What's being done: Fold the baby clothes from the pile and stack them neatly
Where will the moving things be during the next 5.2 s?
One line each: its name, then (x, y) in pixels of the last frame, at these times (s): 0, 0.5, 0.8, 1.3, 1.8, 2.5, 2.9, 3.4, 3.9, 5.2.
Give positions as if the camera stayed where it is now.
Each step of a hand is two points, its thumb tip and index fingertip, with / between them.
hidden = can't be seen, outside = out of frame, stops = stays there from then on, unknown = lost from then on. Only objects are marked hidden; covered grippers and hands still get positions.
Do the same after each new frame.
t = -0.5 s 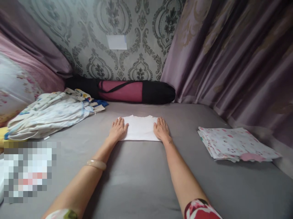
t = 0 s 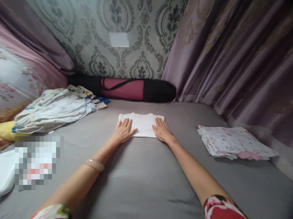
white baby shirt: (143, 125) (143, 125) (143, 125) (143, 125) (143, 125) (143, 125) (143, 125) (141, 125) (142, 122) (141, 146)
left hand: (136, 129)/(131, 120) (141, 125)/(140, 119) (139, 120)/(137, 115) (138, 118)/(134, 113) (134, 119)/(131, 115) (140, 130)/(137, 121) (136, 124)/(135, 118) (129, 116)/(128, 114) (127, 111)/(125, 110) (110, 158)/(121, 151)
right hand: (153, 126)/(156, 119) (143, 124)/(143, 118) (141, 121)/(142, 115) (144, 119)/(147, 114) (151, 117)/(155, 114) (142, 127)/(141, 120) (145, 124)/(144, 118) (156, 118)/(156, 115) (160, 114)/(160, 113) (172, 161)/(161, 157)

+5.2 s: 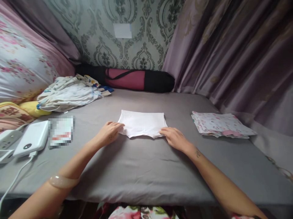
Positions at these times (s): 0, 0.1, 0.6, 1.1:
left hand: (117, 131)/(126, 128) (123, 127)/(130, 123) (141, 123)/(141, 116) (142, 121)/(142, 114)
right hand: (167, 135)/(158, 134) (163, 132)/(156, 130) (144, 123)/(143, 115) (143, 122)/(142, 115)

